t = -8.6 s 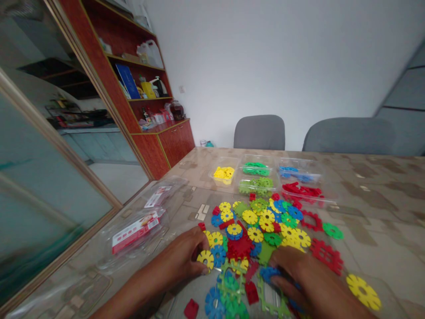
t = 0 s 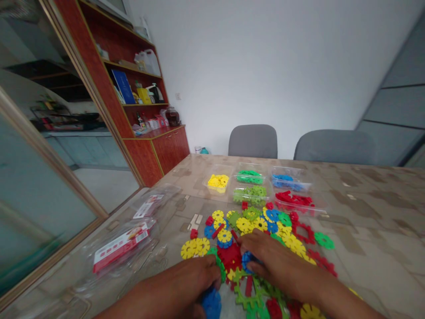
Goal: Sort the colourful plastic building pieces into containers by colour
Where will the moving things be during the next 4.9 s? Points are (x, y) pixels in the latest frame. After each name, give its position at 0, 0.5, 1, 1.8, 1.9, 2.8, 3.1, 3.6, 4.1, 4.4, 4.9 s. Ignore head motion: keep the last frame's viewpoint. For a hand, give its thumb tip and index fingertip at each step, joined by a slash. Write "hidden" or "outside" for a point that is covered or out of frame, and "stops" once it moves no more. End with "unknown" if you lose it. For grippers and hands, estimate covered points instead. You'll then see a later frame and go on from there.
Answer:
bunch of blue snowflake discs: (248, 262) (261, 266) (254, 262) (263, 248) (263, 247) hidden hidden hidden hidden hidden hidden
blue snowflake discs: (211, 302) (222, 285) (227, 244) (245, 249) (245, 249) hidden hidden hidden hidden hidden hidden
lime green gear piece: (267, 270) (267, 270) (267, 270) (267, 270) (267, 270) (267, 270) (267, 270) (267, 270) (281, 261) (308, 296) outside
lime green perforated gear piece: hidden hidden hidden hidden hidden (277, 270) (277, 270) (277, 270) (281, 289) (280, 288) (284, 295)
left hand: outside/(216, 299) (222, 292)/(227, 295) (222, 249)/(227, 247) (249, 260)/(245, 243) (252, 262)/(246, 244) (235, 219)/(237, 210) (225, 229)/(231, 220) (253, 315)/(268, 288) outside/(278, 288) (257, 298)/(281, 276) (261, 311)/(280, 284)
right hand: (252, 270)/(236, 251) (266, 267)/(257, 264) (258, 271)/(245, 259) (259, 255)/(252, 241) (258, 256)/(251, 246) (298, 169)/(298, 171) (324, 261)/(309, 248) (292, 279)/(280, 268) (283, 263)/(281, 273) (298, 280)/(288, 287) outside

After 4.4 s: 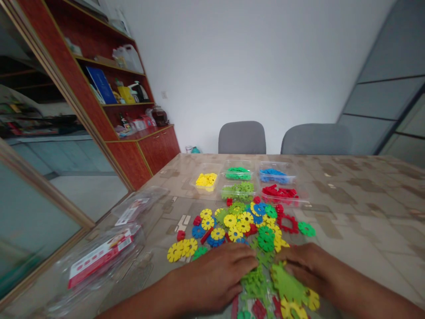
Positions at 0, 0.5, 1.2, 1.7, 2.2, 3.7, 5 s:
lime green gear piece: (288, 284) (298, 315) (292, 306) (277, 276) (284, 267) (236, 181) hidden
lime green perforated gear piece: (255, 282) (260, 289) (257, 277) (254, 275) (231, 225) hidden hidden
left hand: (243, 292)/(265, 268) (248, 304)/(265, 275) (264, 308)/(271, 256) (264, 314)/(271, 251) (235, 237)/(238, 203) (209, 196)/(214, 190) (210, 200)/(217, 196)
right hand: (280, 270)/(271, 278) outside (290, 314)/(283, 302) (281, 280)/(275, 276) (280, 265)/(276, 260) (235, 172)/(237, 171) unknown

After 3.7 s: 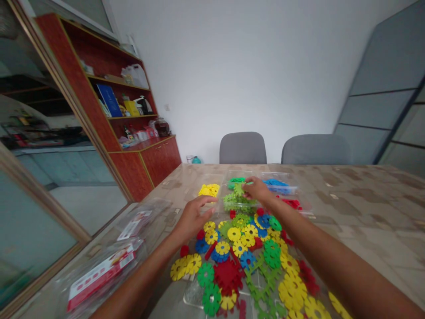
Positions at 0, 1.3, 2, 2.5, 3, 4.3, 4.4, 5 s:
bunch of yellow snowflake discs: (292, 291) (292, 291) (292, 291) (292, 291) (291, 293) (283, 309) (284, 307) (247, 235)
left hand: (213, 209)/(218, 202) (214, 213)/(221, 208) (266, 287)/(275, 285) outside outside outside/(272, 307) outside/(271, 306) (240, 232)/(245, 225)

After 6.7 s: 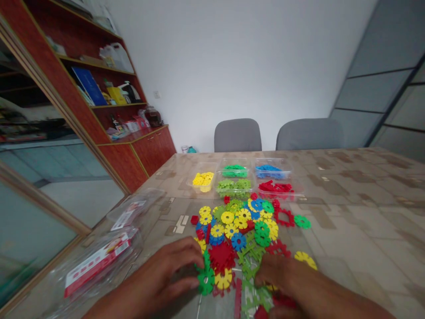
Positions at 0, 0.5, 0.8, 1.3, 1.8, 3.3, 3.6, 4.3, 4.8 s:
lime green square frame: (251, 257) (251, 257) (251, 257) (257, 256) (260, 254) (261, 267) (262, 269) (270, 243) (233, 183)
left hand: (201, 276)/(208, 271) (243, 310)/(240, 303) (249, 303)/(244, 299) (239, 300)/(243, 288) (244, 309)/(250, 284) (216, 194)/(222, 188) (208, 206)/(214, 201) (210, 213)/(215, 213) (206, 213)/(210, 213)
right hand: (275, 305)/(265, 294) (264, 270)/(264, 279) (273, 265)/(270, 267) (266, 271)/(261, 264) (264, 260)/(255, 246) (275, 279)/(251, 249) (277, 288)/(251, 250) (262, 242)/(259, 229) (241, 169)/(243, 170)

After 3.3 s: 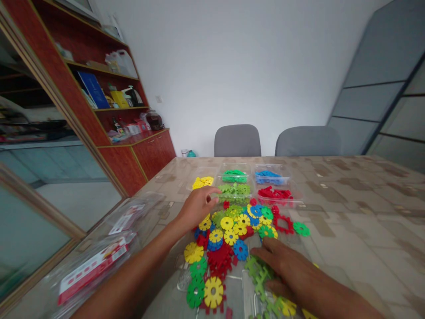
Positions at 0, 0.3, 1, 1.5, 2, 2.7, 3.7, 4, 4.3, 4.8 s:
lime green square frame: (261, 276) (262, 277) (269, 251) (233, 189) (233, 189) hidden hidden hidden hidden hidden
red gear piece: (220, 258) (220, 258) (220, 258) (220, 258) (220, 258) (220, 258) (225, 266) (228, 266) (231, 265) (233, 262)
red square frame: (281, 271) (281, 271) (281, 271) (281, 271) (281, 271) (281, 271) (281, 263) (278, 290) (280, 305) (271, 309)
left hand: (216, 199)/(222, 194) (208, 211)/(214, 207) (209, 219)/(214, 219) (205, 218)/(210, 219) (207, 221)/(212, 213) (202, 284)/(218, 245) (223, 290)/(226, 270) (217, 290)/(238, 258) (230, 297)/(236, 253) (237, 294)/(235, 256)
right hand: (275, 288)/(250, 256) (277, 298)/(250, 258) (261, 249)/(258, 236) (241, 174)/(243, 176) (282, 253)/(282, 259) (300, 315)/(271, 289) (289, 265)/(274, 244) (284, 294)/(277, 287) (294, 308)/(273, 306) outside/(258, 310)

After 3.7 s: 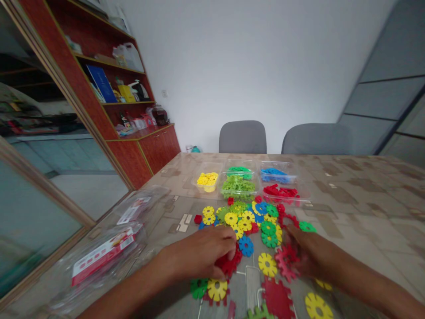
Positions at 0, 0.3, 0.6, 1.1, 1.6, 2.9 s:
red gear piece: (229, 261) (231, 261) (235, 260) (237, 257) (238, 241) (275, 188)
red square frame: (288, 261) (285, 288) (288, 303) (275, 305) (294, 291) (294, 189)
left hand: (227, 284)/(230, 264) (221, 283)/(242, 254) (234, 290)/(239, 249) (241, 288)/(238, 251) (244, 269)/(245, 227) (237, 209)/(242, 204)
right hand: (293, 264)/(279, 241) (288, 291)/(281, 284) (299, 306)/(277, 302) outside/(261, 305) (298, 301)/(287, 280) (317, 197)/(304, 185)

